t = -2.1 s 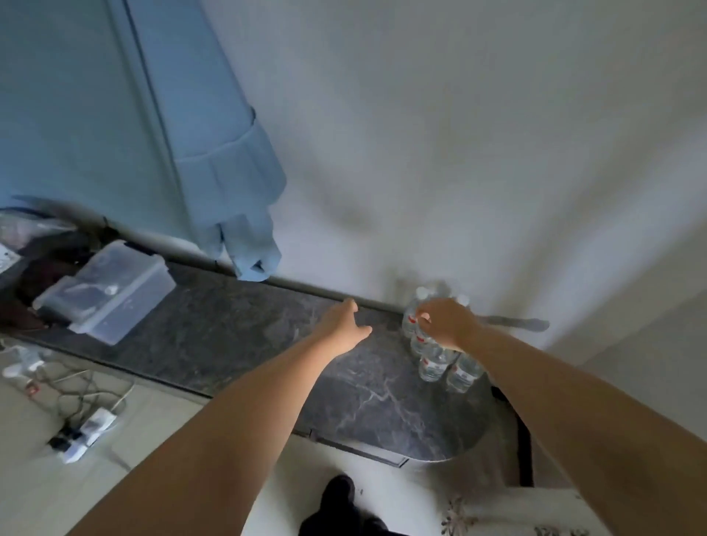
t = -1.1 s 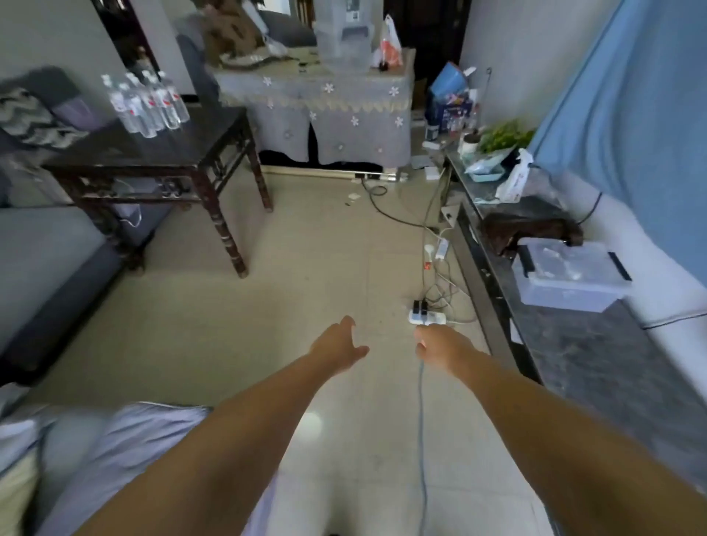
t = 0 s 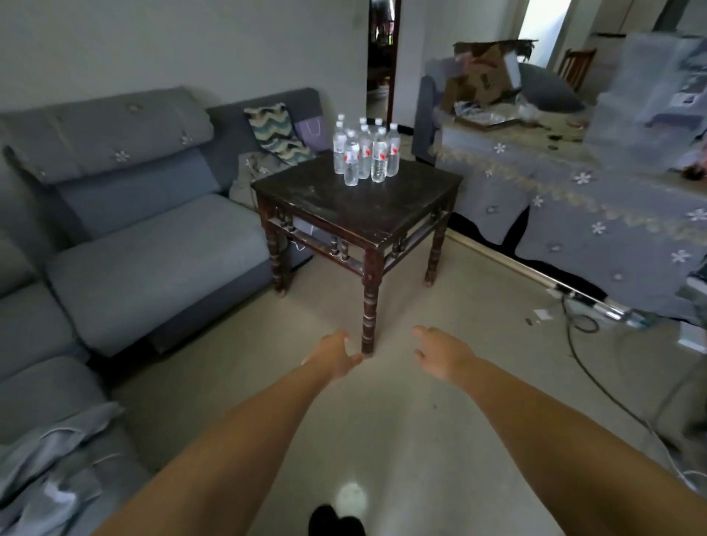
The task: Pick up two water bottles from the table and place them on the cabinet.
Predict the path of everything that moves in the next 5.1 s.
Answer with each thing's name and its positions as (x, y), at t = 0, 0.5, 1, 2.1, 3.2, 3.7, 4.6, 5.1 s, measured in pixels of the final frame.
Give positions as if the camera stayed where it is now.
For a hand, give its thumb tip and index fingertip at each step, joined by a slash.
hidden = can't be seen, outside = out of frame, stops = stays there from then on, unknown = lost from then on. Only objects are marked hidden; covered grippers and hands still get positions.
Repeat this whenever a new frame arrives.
clear water bottle with red label: (351, 160) (351, 160) (351, 160) (354, 160) (467, 251) (530, 410) hidden hidden
clear water bottle with red label: (379, 156) (379, 156) (379, 156) (381, 155) (483, 288) (504, 496) hidden hidden
left hand: (363, 355)/(346, 338) (333, 228)/(324, 220) (353, 179)/(343, 178) (357, 168)/(352, 165) (467, 259)/(475, 261) (520, 423)/(540, 423) unknown
right hand: (417, 347)/(415, 331) (368, 230)/(368, 227) (378, 181)/(379, 178) (373, 155)/(388, 155) (479, 274)/(507, 299) (513, 475)/(522, 528) unknown

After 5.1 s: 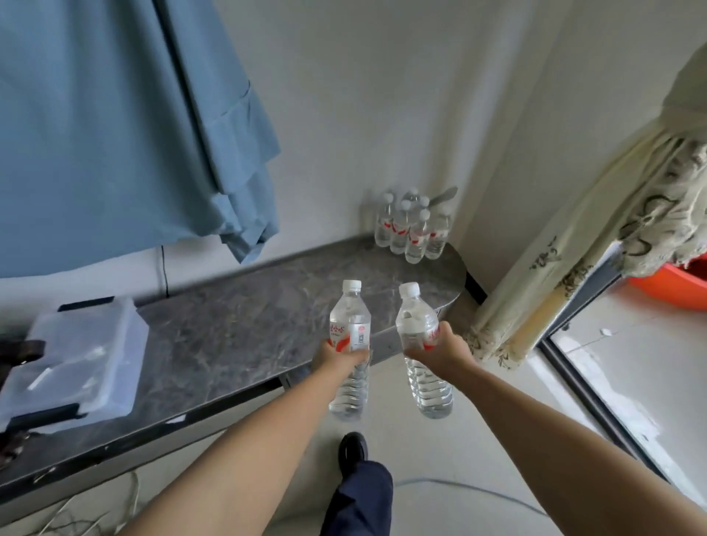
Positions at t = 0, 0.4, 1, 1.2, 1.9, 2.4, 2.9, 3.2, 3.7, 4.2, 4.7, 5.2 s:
clear water bottle with red label: (349, 349) (351, 258) (361, 226) (363, 234) (366, 234) stops
clear water bottle with red label: (423, 350) (412, 248) (392, 226) (388, 231) stops
left hand: (374, 351)/(351, 346) (366, 254)/(348, 255) (373, 227)/(360, 228) (374, 234)/(362, 238) (376, 236)/(353, 230) (360, 214)/(348, 203) (325, 247)/(312, 245) (301, 306)/(280, 307) outside unknown
right hand: (402, 344)/(430, 335) (398, 244)/(421, 243) (383, 226)/(400, 223) (379, 230)/(396, 227) (382, 242)/(400, 239) (388, 226)/(397, 222) (361, 234)/(358, 229) (329, 270)/(317, 267) (250, 535)/(228, 524) outside unknown

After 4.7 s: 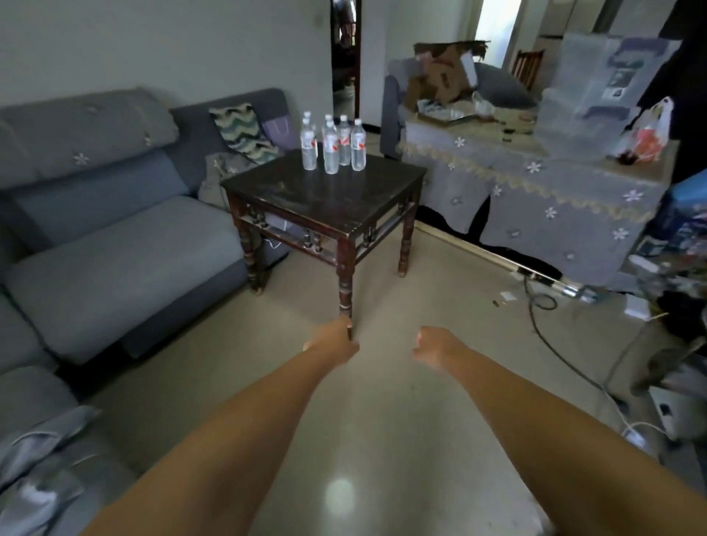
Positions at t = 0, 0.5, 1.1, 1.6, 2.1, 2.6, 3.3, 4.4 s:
clear water bottle with red label: (308, 146) (308, 146) (308, 146) (308, 146) (309, 144) (312, 148) (361, 168) (425, 319)
clear water bottle with red label: (330, 148) (330, 148) (330, 148) (330, 148) (332, 147) (333, 151) (381, 172) (389, 373)
left hand: (354, 342)/(348, 327) (310, 254)/(304, 248) (301, 182)/(297, 180) (304, 161)/(300, 161) (312, 153)/(300, 145) (316, 150)/(313, 149) (365, 167)/(368, 170) (412, 323)/(443, 334)
right hand: (413, 348)/(423, 342) (348, 252)/(355, 252) (326, 182)/(331, 185) (329, 161)/(333, 163) (322, 153)/(337, 146) (324, 153)/(336, 152) (367, 166)/(390, 179) (395, 351)/(397, 391)

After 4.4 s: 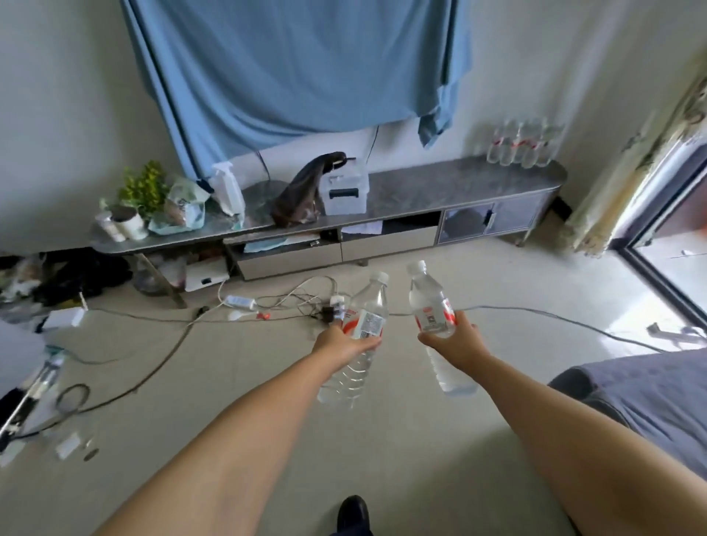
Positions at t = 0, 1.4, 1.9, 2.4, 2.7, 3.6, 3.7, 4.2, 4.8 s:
clear water bottle with red label: (356, 340) (547, 157) (560, 129) (554, 124) (541, 131) (522, 152) (521, 154) (531, 135) (531, 135)
clear water bottle with red label: (440, 328) (599, 158) (605, 128) (591, 118) (575, 127) (550, 152) (550, 149) (558, 130) (558, 130)
left hand: (381, 337)/(354, 323) (568, 152)/(548, 155) (576, 125)/(560, 130) (567, 122)/(551, 128) (552, 130)/(537, 134) (533, 152)/(518, 151) (533, 154)/(516, 156) (545, 119)/(533, 120) (532, 120)/(521, 124)
right hand: (418, 337)/(440, 321) (582, 161)/(597, 162) (591, 131)/(605, 135) (585, 121)/(593, 124) (567, 129)/(575, 132) (542, 154)/(552, 152) (541, 153)/(553, 151) (564, 119)/(573, 115) (547, 118)/(540, 123)

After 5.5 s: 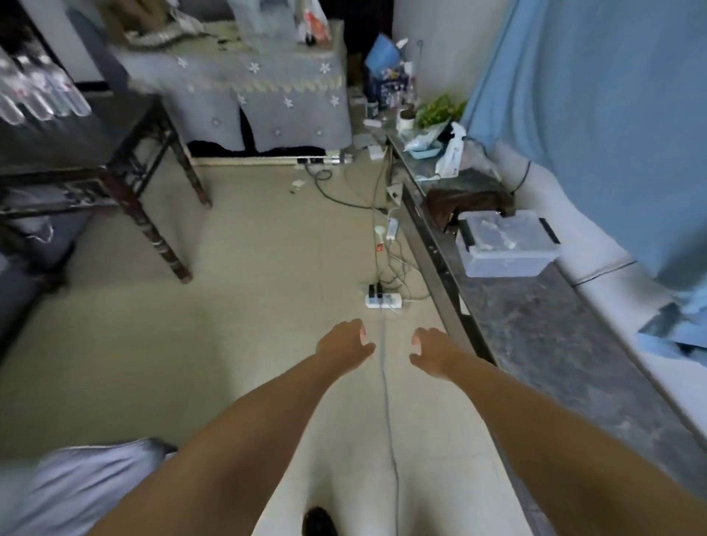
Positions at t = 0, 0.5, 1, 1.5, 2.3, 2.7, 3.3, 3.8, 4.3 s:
left hand: (371, 342)/(360, 332) (207, 291)/(200, 290) (134, 222)/(127, 226) (71, 183)/(67, 189) outside outside (34, 95)/(13, 94) (38, 99)/(30, 102) (41, 93)/(43, 94)
right hand: (409, 353)/(413, 340) (237, 287)/(246, 279) (166, 206)/(174, 205) (102, 171)/(110, 175) (23, 122)/(29, 125) (24, 107)/(30, 110) (53, 96)/(79, 87) (63, 95)/(83, 94) (59, 91)/(82, 90)

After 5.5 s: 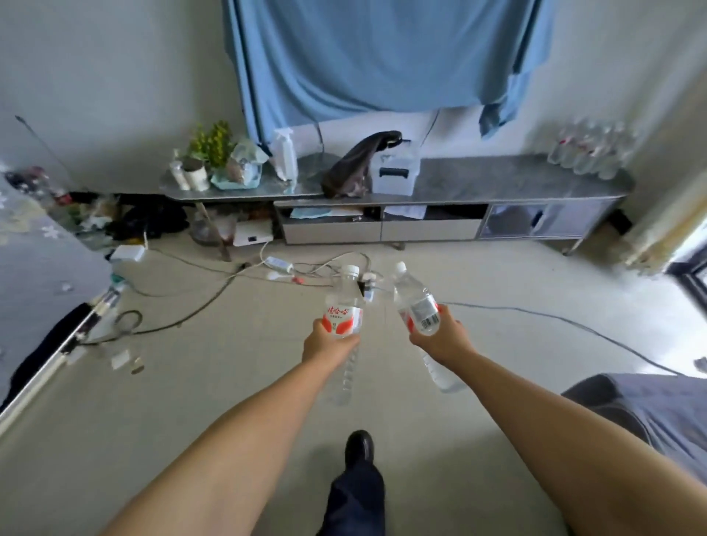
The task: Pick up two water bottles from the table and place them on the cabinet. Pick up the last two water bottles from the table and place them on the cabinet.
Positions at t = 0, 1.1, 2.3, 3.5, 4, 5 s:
clear water bottle with red label: (341, 334) (542, 183) (600, 126) (573, 158) (594, 129) hidden
clear water bottle with red label: (428, 327) (608, 192) (646, 127) (602, 161) (616, 132) hidden
left hand: (357, 334)/(334, 327) (559, 182)/(537, 181) (616, 125)/(597, 128) (584, 162)/(571, 158) (598, 129)/(578, 123) (558, 135)/(540, 138)
right hand: (407, 326)/(425, 312) (591, 191)/(609, 190) (637, 121)/(646, 132) (591, 161)/(605, 162) (616, 133)/(630, 133) (555, 136)/(544, 141)

